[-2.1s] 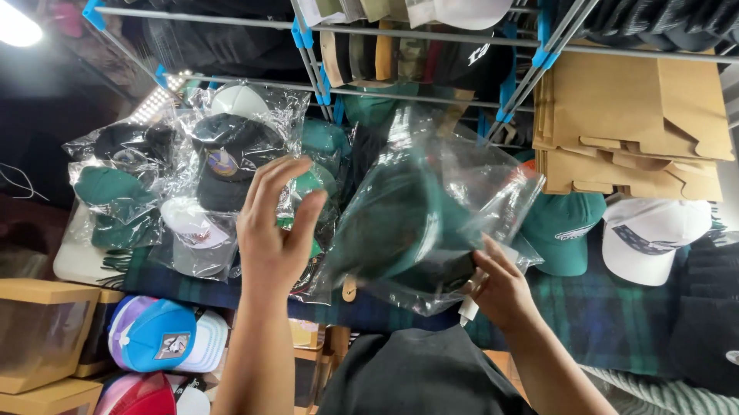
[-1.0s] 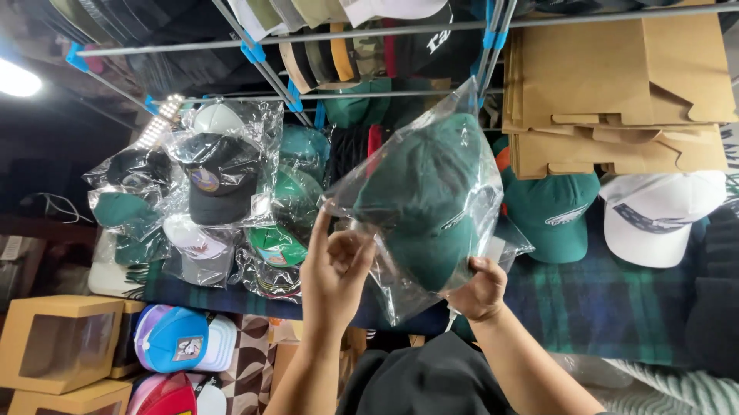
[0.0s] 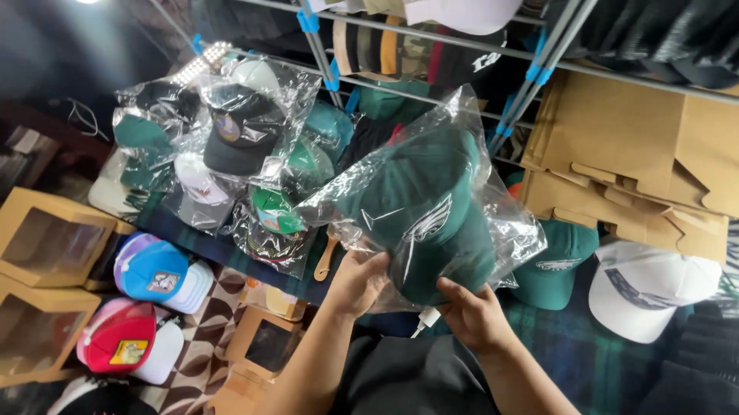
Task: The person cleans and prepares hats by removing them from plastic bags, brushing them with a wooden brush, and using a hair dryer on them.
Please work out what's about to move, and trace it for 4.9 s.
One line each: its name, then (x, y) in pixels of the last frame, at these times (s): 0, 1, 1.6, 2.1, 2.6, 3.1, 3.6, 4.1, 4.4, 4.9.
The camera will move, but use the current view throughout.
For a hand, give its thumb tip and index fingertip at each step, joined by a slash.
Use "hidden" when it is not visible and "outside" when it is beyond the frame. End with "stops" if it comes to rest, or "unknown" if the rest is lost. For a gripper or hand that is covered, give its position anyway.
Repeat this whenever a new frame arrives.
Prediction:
green cap in clear plastic bag: (421, 211) (291, 225) (148, 227) (158, 175) (120, 145) (154, 159) (147, 165) (132, 165) stops
left hand: (383, 254)/(387, 241) (224, 248)/(232, 230) (66, 207)/(70, 192) (135, 230)/(154, 225) (114, 190)/(114, 190) (121, 207)/(124, 204) (134, 192)/(120, 214) (210, 227)/(221, 217) (247, 239)/(258, 227) (329, 259)/(337, 244)
right hand: (441, 296)/(441, 275) (333, 251)/(336, 232) (211, 234)/(212, 241) (175, 209)/(171, 212) (173, 186)/(178, 187) (197, 199)/(210, 205) (204, 198)/(213, 202) (279, 225)/(279, 220) (323, 251)/(322, 246) (408, 267)/(403, 258)

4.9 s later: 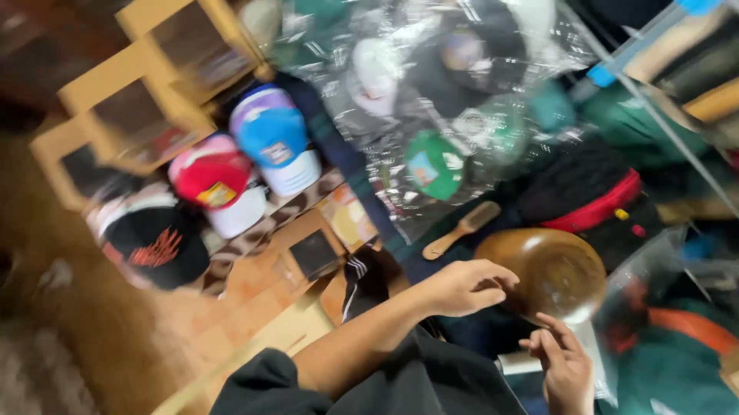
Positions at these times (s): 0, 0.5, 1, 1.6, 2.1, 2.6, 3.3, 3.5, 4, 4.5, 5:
red and yellow cap with white brim: (217, 184) (217, 184) (217, 187) (217, 192) (297, 220) (352, 233) (494, 334) (528, 376) (520, 270) (582, 203) (559, 158)
empty clear plastic bag: (629, 317) (629, 317) (629, 317) (629, 317) (629, 317) (629, 317) (629, 317) (629, 317) (629, 317) (611, 306) (675, 338)
left hand: (493, 284)/(507, 273) (281, 228)/(286, 214) (217, 226)/(213, 228) (219, 230)/(223, 233) (251, 241)/(259, 232) (304, 217)/(318, 213) (470, 271)/(474, 273) (518, 304)/(513, 299) (500, 250)/(512, 252) (533, 212)/(554, 212) (533, 205)/(559, 195)
right hand: (542, 331)/(537, 314) (363, 235)/(356, 228) (269, 227)/(271, 220) (271, 216)/(277, 215) (341, 188)/(328, 198) (385, 253)/(377, 252) (492, 338)/(490, 318) (527, 359)/(523, 334) (587, 394)/(564, 373) (592, 367)/(585, 359) (620, 349)/(622, 326)

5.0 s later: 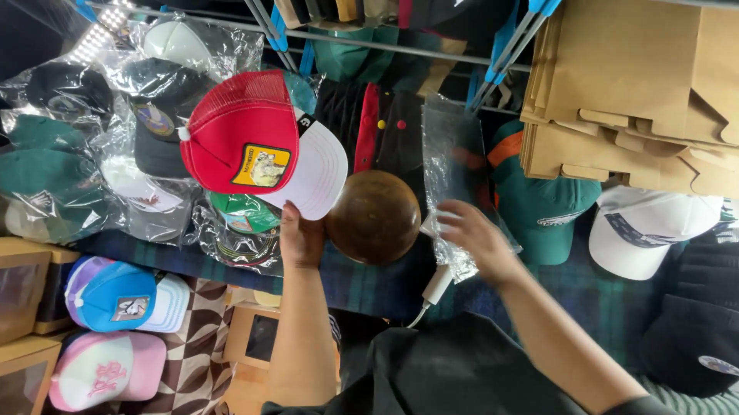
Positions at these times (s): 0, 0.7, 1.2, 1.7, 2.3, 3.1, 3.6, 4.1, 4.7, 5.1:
red and yellow cap with white brim: (263, 144) (288, 139) (280, 158) (323, 180) (370, 315) (365, 252) (363, 250) (368, 258) (367, 251) (372, 251)
empty clear plastic bag: (460, 190) (429, 187) (429, 187) (429, 187) (429, 187) (445, 180) (448, 178) (445, 181) (465, 211) (600, 338)
round wooden hat block: (374, 217) (367, 217) (341, 237) (294, 272) (294, 272) hidden hidden hidden hidden hidden
left hand: (278, 195)/(299, 165) (311, 194)/(313, 182) (302, 214)/(302, 199) (304, 242)/(312, 233) (320, 279)/(328, 280) (329, 291)/(319, 278) (330, 274)/(304, 243) (396, 241)/(392, 214) stops
right hand: (454, 224)/(451, 203) (400, 202)/(411, 187) (393, 219)/(404, 202) (424, 225)/(420, 213) (357, 310)/(361, 291) (404, 184)/(421, 166) (459, 236)/(460, 225) (461, 248)/(457, 253) (500, 253)/(504, 254) (640, 365)/(635, 351)

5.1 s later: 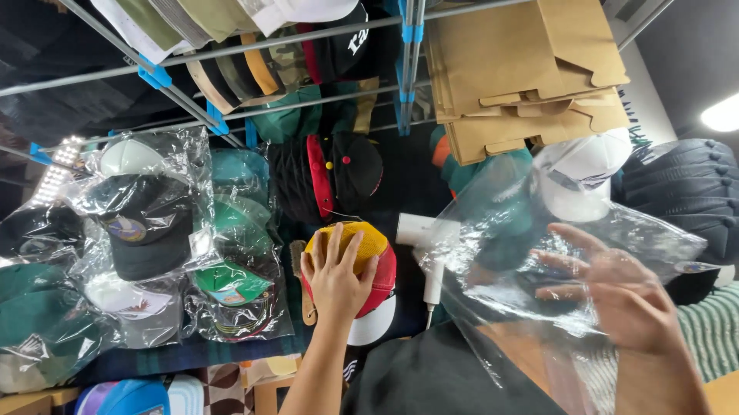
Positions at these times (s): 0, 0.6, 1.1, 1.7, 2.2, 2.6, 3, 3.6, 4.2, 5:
red and yellow cap with white brim: (358, 277) (352, 278) (352, 278) (344, 283) (355, 278) (351, 280) (352, 278) (351, 281) (354, 284) (350, 274)
empty clear plastic bag: (543, 265) (585, 124) (506, 120) stops
wooden brush: (303, 280) (303, 280) (304, 278) (306, 270) (290, 251) (270, 242) (289, 235) (301, 246) (321, 254) (332, 288)
left hand: (373, 257)/(358, 234) (313, 265)/(299, 250) (302, 301)/(282, 293) (315, 296)/(305, 284) (277, 286)/(280, 267) (278, 273)/(275, 266) (289, 264)/(289, 249) (289, 280)/(288, 254) (293, 276)/(295, 251) (298, 313)/(301, 297)
right hand: (595, 280)/(584, 269) (611, 147)/(614, 153) (555, 171)/(553, 175) (343, 264)/(339, 242) (374, 246)/(366, 223) (370, 244)/(364, 225) stops

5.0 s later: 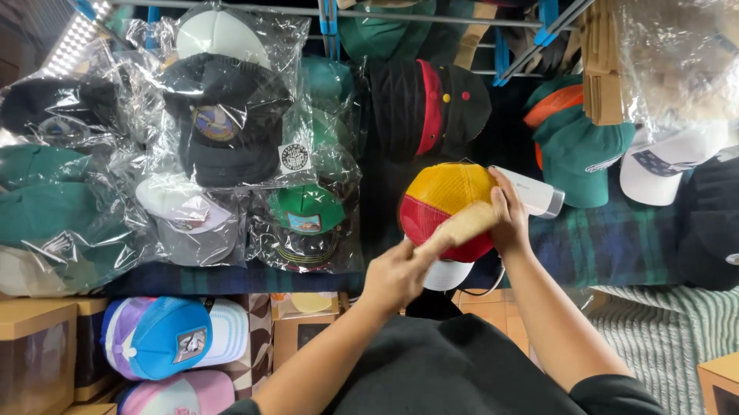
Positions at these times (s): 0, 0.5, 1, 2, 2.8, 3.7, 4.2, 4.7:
red and yellow cap with white brim: (448, 219) (453, 224) (447, 219) (441, 205) (440, 206) (436, 208) (440, 206) (443, 201)
wooden brush: (460, 228) (400, 219) (460, 232) (425, 243) (417, 253) (504, 286) (396, 336) (423, 253)
left hand: (419, 248)/(430, 232) (404, 250)/(395, 222) (434, 270)/(433, 246) (451, 273)/(435, 258) (444, 280)/(419, 265) (507, 314)/(505, 300) (425, 350)/(417, 336) (456, 280)/(428, 270)
right hand: (498, 186)/(490, 168) (498, 189)/(490, 171) (457, 166)/(445, 159) (464, 166)/(445, 170) (467, 166)/(449, 172) stops

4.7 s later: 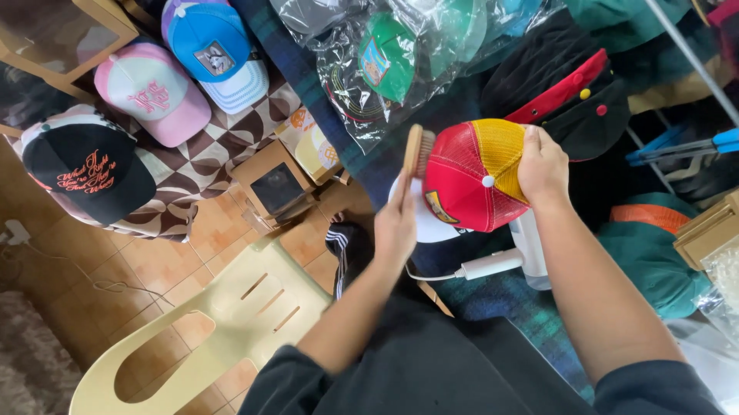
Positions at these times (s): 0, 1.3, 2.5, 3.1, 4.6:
wooden brush: (413, 159) (452, 183) (426, 233) (411, 229) (491, 179)
left hand: (409, 203)/(401, 179) (441, 231)/(452, 189) (419, 249)/(409, 226) (414, 255)/(406, 228) (427, 150)/(438, 139)
right hand: (528, 128)/(510, 131) (530, 127)/(511, 127) (527, 124)/(515, 131) (528, 126)/(520, 135) (503, 216)/(513, 208)

